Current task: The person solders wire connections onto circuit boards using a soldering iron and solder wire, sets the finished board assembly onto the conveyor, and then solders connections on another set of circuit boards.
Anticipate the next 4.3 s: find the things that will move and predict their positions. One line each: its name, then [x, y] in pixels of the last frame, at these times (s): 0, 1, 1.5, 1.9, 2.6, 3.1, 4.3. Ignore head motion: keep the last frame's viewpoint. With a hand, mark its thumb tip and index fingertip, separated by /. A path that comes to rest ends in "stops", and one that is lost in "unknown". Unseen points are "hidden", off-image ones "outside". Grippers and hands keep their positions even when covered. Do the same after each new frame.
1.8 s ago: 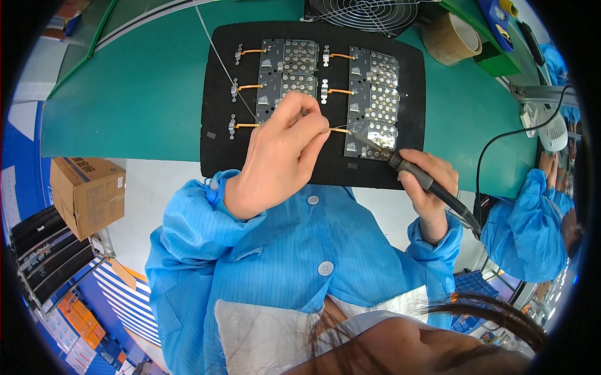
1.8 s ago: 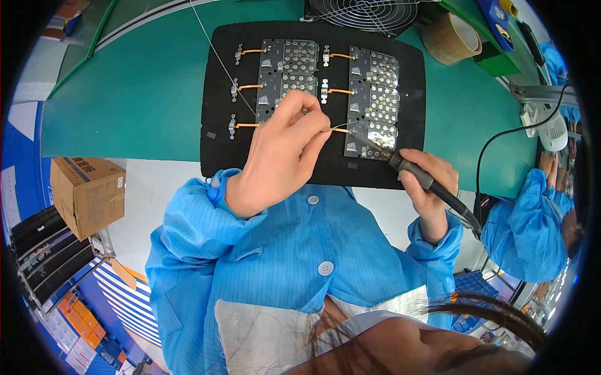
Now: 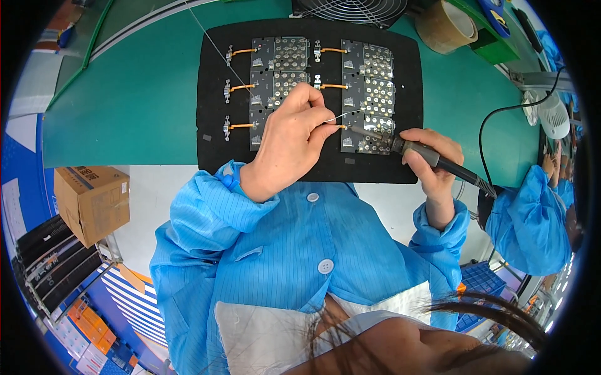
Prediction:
soldering iron: [419, 152] [418, 152] [418, 153] [418, 153] [470, 119] [475, 89] [406, 136]
solder wire: [235, 73] [234, 75] [234, 76] [234, 75] [229, 81] [128, 105] [113, 157]
black tray of circuit boards: [310, 99] [310, 99] [310, 99] [310, 99] [310, 99] [310, 99] [156, 94]
left hand: [330, 129]/[332, 123] [329, 131]/[330, 124] [329, 131]/[329, 124] [328, 131]/[329, 124] [320, 125]/[321, 120] [220, 123]/[207, 125] [125, 138]/[129, 125]
right hand: [405, 156]/[404, 135] [402, 155]/[404, 135] [402, 155]/[403, 137] [402, 156]/[403, 137] [473, 125]/[476, 107] [465, 89]/[469, 71] [394, 139]/[396, 122]

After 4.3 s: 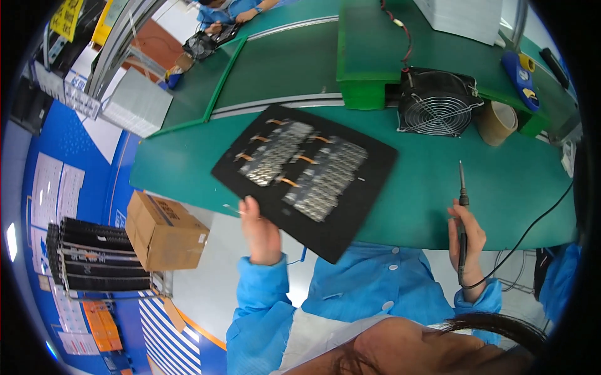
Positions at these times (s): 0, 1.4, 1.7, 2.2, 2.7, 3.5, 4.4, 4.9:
solder wire: [231, 208] [232, 64] [233, 60] [248, 91] [301, 88] [307, 104] stops
black tray of circuit boards: [303, 173] [301, 57] [318, 52] stops
left hand: [247, 198]/[251, 188] [262, 79]/[275, 84] [256, 79]/[270, 85] [288, 107]/[310, 115] [388, 211]/[394, 206] [394, 224]/[404, 219] stops
right hand: [455, 219]/[457, 206] [447, 227]/[456, 206] [446, 227]/[455, 207] [450, 219]/[458, 203] stops

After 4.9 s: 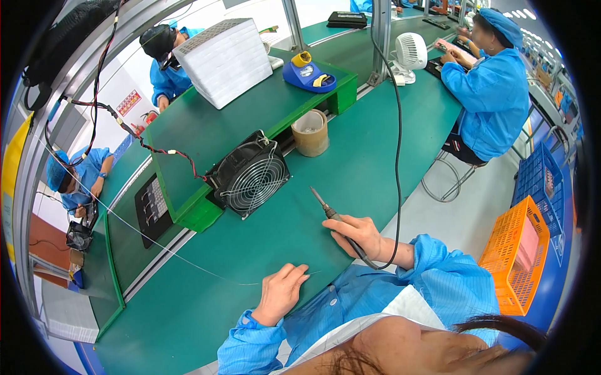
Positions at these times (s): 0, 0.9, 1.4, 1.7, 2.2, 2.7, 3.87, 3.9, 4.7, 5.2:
soldering iron: [339, 223] [341, 223] [341, 222] [341, 223] [340, 222] [341, 223] [351, 214] [349, 213] [351, 222] [343, 220]
solder wire: [176, 254] [165, 248] [173, 249] [167, 252] [171, 253] [169, 253] [149, 294] [146, 301] hidden hidden
black tray of circuit boards: hidden hidden hidden hidden hidden hidden [89, 238] [89, 238] [89, 238] [116, 273]
left hand: [305, 276]/[306, 269] [309, 278]/[307, 270] [311, 278]/[310, 268] [309, 279]/[308, 270] [308, 277]/[307, 268] [306, 277]/[307, 269] [223, 282]/[228, 281] [215, 286]/[220, 284] [131, 334]/[134, 331] [129, 279]/[133, 274]
right hand: [337, 235]/[328, 222] [337, 232]/[329, 223] [341, 230]/[331, 221] [337, 233]/[328, 223] [337, 233]/[329, 221] [338, 233]/[329, 222] [346, 222]/[337, 212] [347, 222]/[339, 212] [352, 227]/[340, 216] [341, 234]/[332, 217]

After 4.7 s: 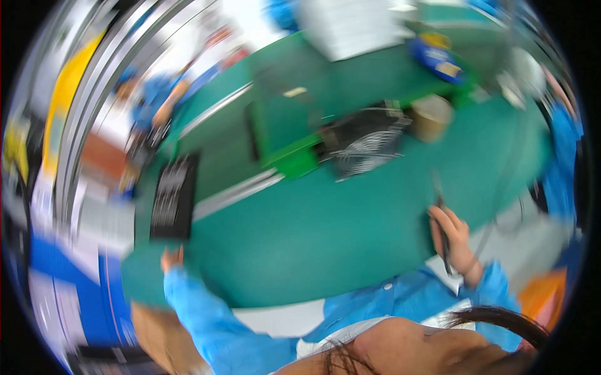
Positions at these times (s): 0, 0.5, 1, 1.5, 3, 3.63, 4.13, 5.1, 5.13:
soldering iron: [441, 220] [436, 214] [428, 213] [439, 215] [459, 201] [413, 239] [388, 211] [381, 205] [381, 205]
solder wire: hidden hidden hidden [253, 309] [228, 207] [304, 221] [212, 236] [226, 233] [226, 231]
black tray of circuit boards: [174, 197] [176, 183] [184, 214] [252, 257] [379, 225] stops
left hand: [165, 248]/[169, 245] [185, 194]/[191, 191] [190, 251]/[195, 248] [280, 292]/[283, 281] [301, 270]/[309, 274] [399, 275]/[400, 274] [297, 241]/[295, 238] [309, 235]/[310, 230] [310, 234]/[310, 229]
right hand: [439, 225]/[437, 210] [427, 227]/[430, 209] [422, 227]/[424, 207] [428, 220]/[428, 208] [451, 203]/[450, 188] [407, 258]/[393, 240] [376, 225]/[361, 205] [371, 218]/[364, 200] [371, 218]/[364, 199]

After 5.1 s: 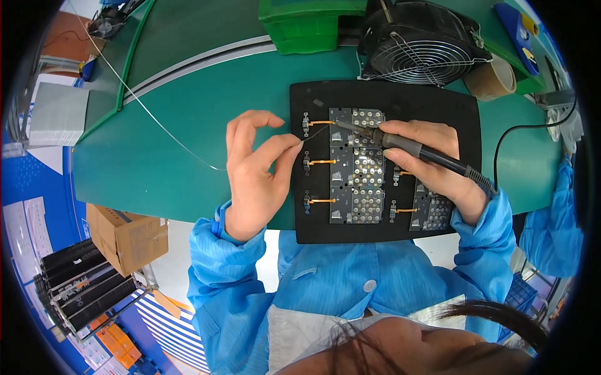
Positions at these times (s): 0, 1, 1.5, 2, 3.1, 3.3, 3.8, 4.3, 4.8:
soldering iron: [408, 145] [409, 147] [408, 145] [408, 143] [409, 144] [409, 143] [419, 145] [512, 166] [512, 163]
solder wire: [164, 130] [189, 110] [188, 111] hidden [186, 113] [186, 116] [178, 114] [153, 146] [163, 155]
left hand: [290, 148]/[293, 143] [320, 127]/[318, 117] [318, 125]/[317, 117] unknown

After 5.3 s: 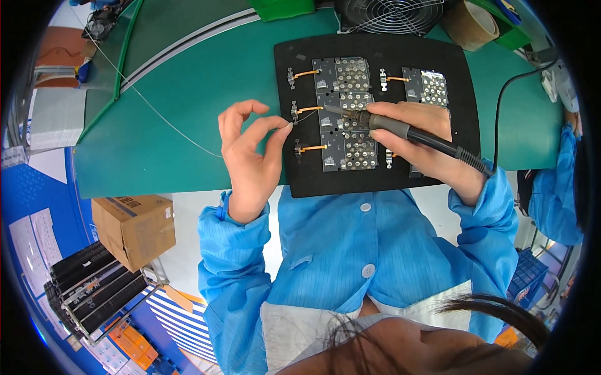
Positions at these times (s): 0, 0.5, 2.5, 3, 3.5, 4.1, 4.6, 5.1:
soldering iron: [399, 128] [397, 128] [402, 124] [402, 121] [403, 121] [426, 121] [510, 73] [431, 166]
solder wire: [169, 124] [184, 107] hidden [180, 102] [180, 103] [177, 99] [164, 124] [193, 137]
left hand: [282, 130]/[282, 126] [298, 118]/[296, 113] unknown
right hand: [376, 137]/[373, 110] [375, 137]/[373, 110] [380, 133]/[377, 107] [380, 130]/[377, 106] [381, 129]/[375, 104] [406, 129]/[403, 105] [501, 60]/[509, 47] [410, 168]/[410, 143]

